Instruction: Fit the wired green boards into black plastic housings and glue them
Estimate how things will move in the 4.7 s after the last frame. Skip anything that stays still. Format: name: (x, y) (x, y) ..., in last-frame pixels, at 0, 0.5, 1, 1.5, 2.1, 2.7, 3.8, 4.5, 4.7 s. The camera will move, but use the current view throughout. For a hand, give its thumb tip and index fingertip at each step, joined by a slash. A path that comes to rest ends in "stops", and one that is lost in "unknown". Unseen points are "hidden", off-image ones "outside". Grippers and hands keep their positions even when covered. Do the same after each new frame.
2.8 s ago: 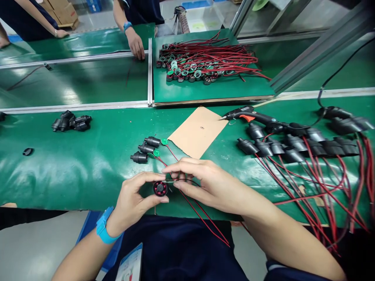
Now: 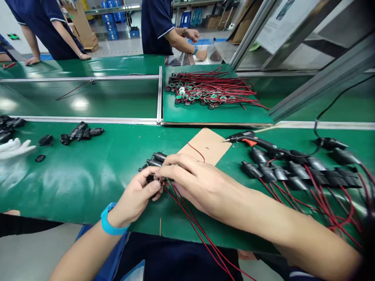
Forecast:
black plastic housing: (151, 180) (169, 210) (173, 218) (174, 223) (171, 215) (170, 216) (139, 172) stops
wired green board with coil: (163, 179) (191, 200) (202, 210) (194, 221) (176, 212) (175, 207) (147, 178) stops
black plastic housing: hidden hidden hidden hidden hidden (101, 133) (101, 133) (107, 137) (110, 135)
wired green board with coil: hidden hidden hidden hidden hidden hidden hidden (211, 106) (190, 115)
left hand: (162, 182)/(166, 175) (178, 221)/(182, 206) (194, 237)/(185, 217) (189, 252)/(188, 223) (178, 235)/(182, 211) (173, 223)/(176, 207) (135, 161)/(132, 149) (114, 139)/(109, 133) (115, 138)/(108, 131)
right hand: (178, 182)/(157, 179) (182, 217)/(176, 201) (191, 215)/(189, 210) (189, 225)/(180, 220) (187, 209)/(177, 204) (176, 212)/(175, 208) (190, 183)/(188, 174) (202, 106)/(205, 104) (187, 118)/(188, 117)

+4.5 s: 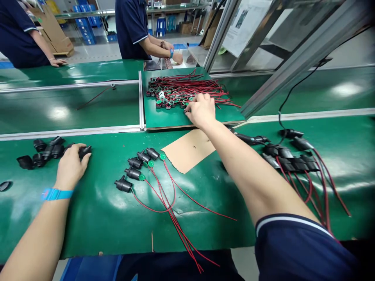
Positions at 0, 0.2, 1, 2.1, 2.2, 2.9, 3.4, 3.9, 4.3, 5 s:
black plastic housing: (84, 151) (86, 150) (134, 254) (149, 235) (149, 233) (145, 217) (152, 223) (152, 217) (153, 219) (153, 227)
wired green board with coil: (189, 109) (170, 119) (151, 214) (169, 205) (168, 210) (179, 193) (166, 205) (165, 199) (163, 205) (161, 214)
left hand: (94, 153)/(87, 147) (93, 153)/(84, 145) (140, 220)/(148, 216) (170, 237)/(162, 221) (170, 233)/(162, 222) (162, 227)/(144, 190) (159, 223)/(149, 188) (157, 222)/(138, 191) (156, 225)/(136, 191) (151, 233)/(147, 216)
right hand: (181, 110)/(183, 108) (168, 122)/(169, 121) (154, 240)/(142, 195) (163, 223)/(169, 225) (164, 222)/(168, 224) (173, 204)/(180, 207) (162, 218)/(168, 219) (163, 218)/(161, 206) (162, 220)/(152, 206) (153, 234)/(150, 216)

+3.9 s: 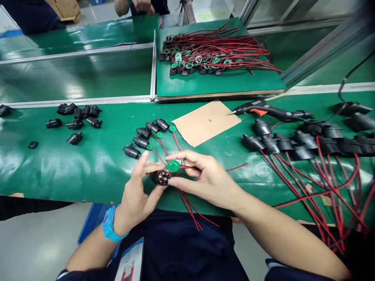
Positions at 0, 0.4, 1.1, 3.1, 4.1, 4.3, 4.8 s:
black plastic housing: (158, 177) (159, 180) (159, 187) (129, 149) stops
wired green board with coil: (173, 166) (170, 171) (167, 180) (140, 153) stops
black plastic housing: hidden hidden hidden hidden (124, 125) (133, 130) (151, 150)
wired green board with coil: hidden hidden hidden hidden (200, 66) (196, 67) (191, 82)
left hand: (163, 184)/(145, 153) (162, 187)/(144, 154) (157, 194)/(154, 176) unknown
right hand: (169, 179)/(168, 170) (168, 180)/(158, 169) (158, 193)/(157, 179) (254, 107)/(241, 107) (200, 67)/(198, 60) (198, 69)/(200, 65) (199, 80)/(192, 76)

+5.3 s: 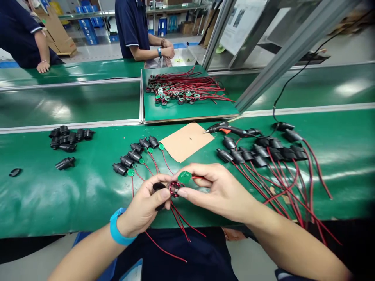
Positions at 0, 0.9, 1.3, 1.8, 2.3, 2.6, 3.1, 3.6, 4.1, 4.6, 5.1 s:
black plastic housing: (159, 190) (167, 205) (168, 207) (165, 209) (162, 207) (162, 209) (167, 209) (114, 176) (115, 156) stops
wired green board with coil: (185, 178) (178, 191) (173, 193) (168, 193) (166, 196) (167, 201) (171, 205) (126, 177) (122, 159) stops
black plastic housing: (66, 163) (66, 163) (66, 163) (66, 163) (66, 163) (66, 163) (66, 163) (66, 163) (70, 163) (76, 161) (131, 165)
wired green board with coil: hidden hidden hidden hidden hidden hidden hidden hidden hidden (180, 102) (157, 103)
left hand: (170, 190)/(173, 182) (175, 224)/(169, 203) (173, 223)/(173, 202) (169, 225)/(171, 207) (165, 221)/(168, 202) (163, 215)/(167, 200) (160, 217)/(169, 202) (113, 181)/(119, 175) (78, 165)/(73, 155) (80, 161)/(74, 155) (135, 167)/(134, 157)
right hand: (179, 189)/(180, 188) (173, 201)/(173, 203) (173, 199)/(167, 198) (170, 194)/(160, 192) (173, 203)/(159, 194) (169, 209)/(156, 198) (166, 216)/(159, 199) (162, 228)/(149, 208) (181, 138)/(180, 137) (176, 104)/(178, 102) (151, 111)/(152, 101)

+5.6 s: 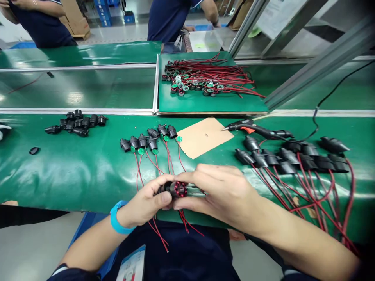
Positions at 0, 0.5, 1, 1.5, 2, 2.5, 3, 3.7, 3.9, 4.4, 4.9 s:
black plastic housing: (165, 190) (167, 200) (170, 205) (170, 201) (173, 208) (170, 199) (172, 201) (128, 129) stops
wired green board with coil: (186, 189) (192, 202) (196, 207) (196, 199) (181, 197) (177, 198) (176, 202) (127, 135) stops
black plastic housing: hidden hidden hidden hidden hidden hidden hidden (101, 119) (104, 119) (110, 131) (112, 134)
wired green board with coil: hidden hidden hidden hidden hidden hidden hidden hidden hidden (185, 90) (176, 96)
left hand: (171, 195)/(180, 181) (179, 207)/(185, 201) (182, 229)/(183, 209) (185, 216)/(178, 198) (183, 235)/(186, 205) (175, 210)/(177, 192) (170, 205)/(178, 192) (108, 135)/(113, 127) (109, 123)/(102, 117) (106, 128)/(108, 125) (114, 138)/(118, 131)
right hand: (176, 207)/(178, 181) (177, 230)/(175, 200) (189, 212)/(182, 206) (186, 201)/(185, 198) (182, 205)/(172, 195) (183, 200)/(170, 189) (171, 205)/(169, 189) (175, 203)/(167, 188) (187, 150)/(184, 146) (190, 90)/(183, 88) (176, 100)/(171, 94)

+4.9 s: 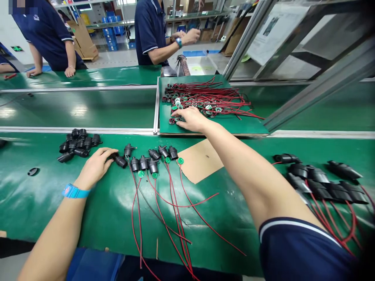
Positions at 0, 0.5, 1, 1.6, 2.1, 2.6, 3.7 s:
black plastic housing: (111, 156) (108, 163) (160, 226) (165, 236) (175, 227) (175, 229) (170, 237)
wired green board with coil: (175, 119) (170, 119) (189, 231) (204, 235) (194, 223) (187, 219) (176, 230)
left hand: (114, 159)/(118, 152) (111, 163)/(113, 156) (186, 248)/(173, 219) (191, 250)/(178, 236) (178, 234)/(185, 208) (175, 238)/(180, 216) (159, 241)/(172, 227)
right hand: (175, 122)/(171, 116) (166, 120)/(167, 120) (186, 232)/(189, 234) (196, 229)/(194, 225) (187, 221)/(184, 217) (188, 231)/(176, 209) (169, 247)/(162, 223)

